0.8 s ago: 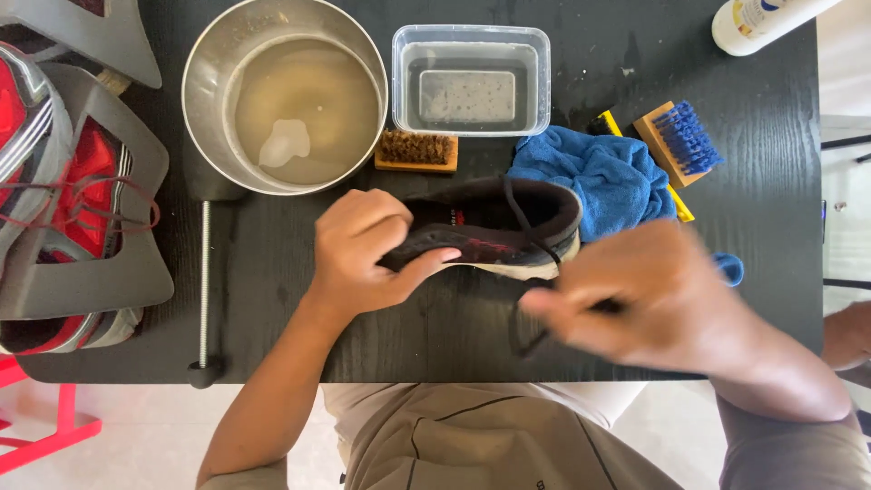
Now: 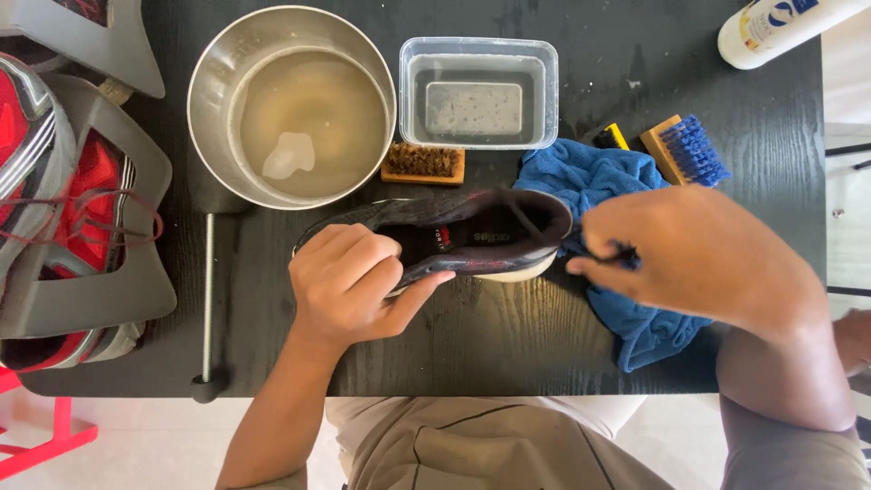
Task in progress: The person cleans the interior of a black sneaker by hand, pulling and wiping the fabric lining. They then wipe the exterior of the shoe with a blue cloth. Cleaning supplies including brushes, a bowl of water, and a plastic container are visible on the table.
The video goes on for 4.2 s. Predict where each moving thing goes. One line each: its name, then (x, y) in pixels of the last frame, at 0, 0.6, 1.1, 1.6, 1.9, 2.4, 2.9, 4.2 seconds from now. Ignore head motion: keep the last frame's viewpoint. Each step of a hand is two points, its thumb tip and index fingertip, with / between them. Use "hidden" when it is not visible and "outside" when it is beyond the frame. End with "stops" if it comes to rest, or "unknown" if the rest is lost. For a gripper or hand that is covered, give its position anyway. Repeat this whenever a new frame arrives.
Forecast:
black sneaker: (435, 238) (466, 244) (485, 246) (485, 246) (485, 246) (533, 226) (498, 219) (487, 238)
black shoelace: (588, 252) (719, 234) (638, 354) (515, 296) (551, 267) (704, 11) (652, 33) (652, 33)
left hand: (451, 269)/(380, 291) (478, 280)/(433, 284) (560, 369)/(556, 306) (515, 337)/(526, 314) (560, 289)/(561, 284) (534, 226)/(510, 224) (485, 191)/(453, 228) (482, 192)/(469, 198)
right hand: (580, 264)/(631, 263) (671, 206)/(745, 276) (663, 382)/(695, 332) (539, 280)/(504, 271) (543, 229)/(523, 258) (722, 9)/outside (597, 131)/(607, 112) (676, 145)/(674, 119)

